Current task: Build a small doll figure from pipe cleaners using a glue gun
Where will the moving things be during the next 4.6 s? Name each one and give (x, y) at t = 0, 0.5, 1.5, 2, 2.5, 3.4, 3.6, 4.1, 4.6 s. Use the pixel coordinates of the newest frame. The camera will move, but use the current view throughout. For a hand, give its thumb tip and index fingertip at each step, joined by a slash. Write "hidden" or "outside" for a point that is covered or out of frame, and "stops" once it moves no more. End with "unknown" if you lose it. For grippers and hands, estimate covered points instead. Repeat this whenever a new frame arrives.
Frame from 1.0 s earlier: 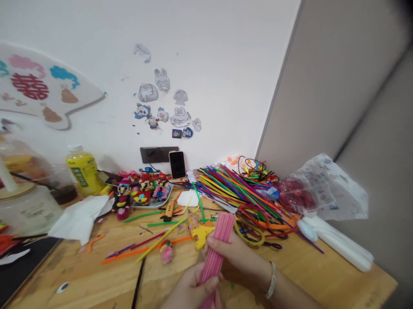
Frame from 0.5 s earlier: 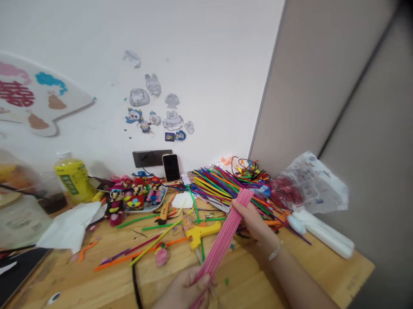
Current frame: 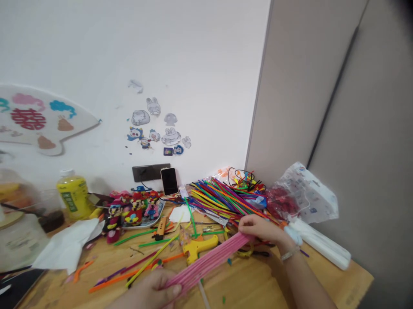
bundle of pink pipe cleaners: (203, 267) (166, 289) (224, 194) (225, 197) (227, 199) (234, 206) stops
small pink pipe cleaner doll with red hat: (157, 266) (157, 266) (157, 266) (157, 266) (157, 274) (169, 286) (171, 285) (173, 282) (175, 280)
left hand: (187, 283)/(176, 301) (150, 300)/outside (117, 291)/outside (117, 298)/outside (152, 284)/(155, 258) (174, 296)/(175, 263) (173, 292)/(176, 263) (177, 295)/(177, 261) (169, 279)/(175, 261)
right hand: (238, 230)/(243, 234) (214, 275)/(226, 283) (238, 197)/(244, 207) (236, 198)/(238, 206) (233, 204)/(235, 205) (173, 278)/(164, 287) (170, 281)/(165, 278) (171, 279)/(170, 272) (174, 270)/(171, 269)

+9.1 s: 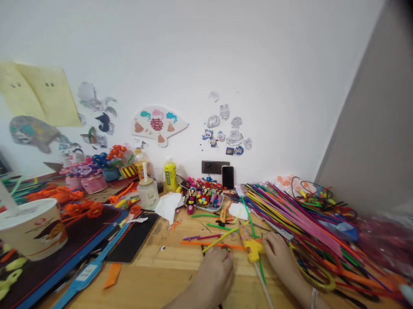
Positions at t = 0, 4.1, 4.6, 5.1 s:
long black pipe cleaner: (203, 250) (203, 250) (203, 250) (217, 273)

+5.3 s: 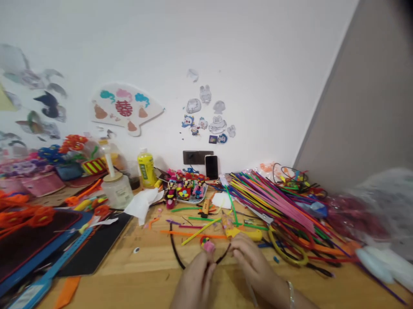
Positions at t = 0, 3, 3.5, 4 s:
long black pipe cleaner: (187, 270) (157, 245) (153, 240) (156, 241)
scissors with yellow and red handles: (277, 231) hidden (225, 250) (225, 253)
left hand: (212, 264)/(217, 271) (193, 229)/(194, 233) (195, 235)/(195, 235) (203, 238)/(206, 245)

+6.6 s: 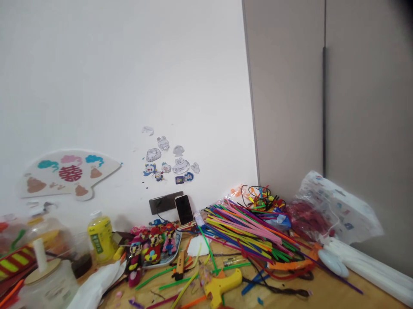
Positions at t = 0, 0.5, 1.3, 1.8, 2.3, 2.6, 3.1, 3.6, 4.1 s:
yellow hot glue gun: (217, 288) (217, 288) (217, 288) (217, 288) (217, 288) (217, 288) (220, 296) (219, 304) outside
scissors with yellow and red handles: hidden (243, 243) (259, 244) stops

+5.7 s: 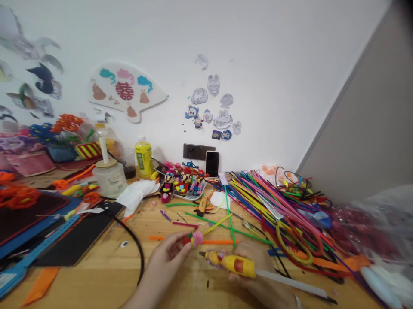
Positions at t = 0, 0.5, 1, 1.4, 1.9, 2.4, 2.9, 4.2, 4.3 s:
small pink pipe cleaner doll with red hat: (195, 238) (192, 239) (187, 245) (191, 249) (199, 255) (209, 271) (209, 270) (210, 274) (210, 274)
yellow hot glue gun: (236, 264) (237, 239) (244, 239) stops
tiny black pipe cleaner piece: (208, 283) (208, 283) (210, 283) (212, 283) (213, 274) (217, 267) (220, 266) (214, 273) (214, 273)
left hand: (192, 242)/(192, 235) (187, 232)/(183, 233) (189, 233)/(184, 236) (195, 237)/(194, 243) (208, 268)/(203, 237) (216, 289)/(212, 255) (217, 292)/(211, 255) (219, 296)/(214, 258) (219, 295)/(214, 258)
right hand: (228, 277)/(232, 268) (250, 249)/(235, 234) (210, 285)/(209, 286) (217, 288)/(215, 279) (218, 270)/(216, 275) (224, 266)/(220, 273) (230, 264)/(225, 271) (224, 273)/(215, 278) (224, 273)/(216, 278)

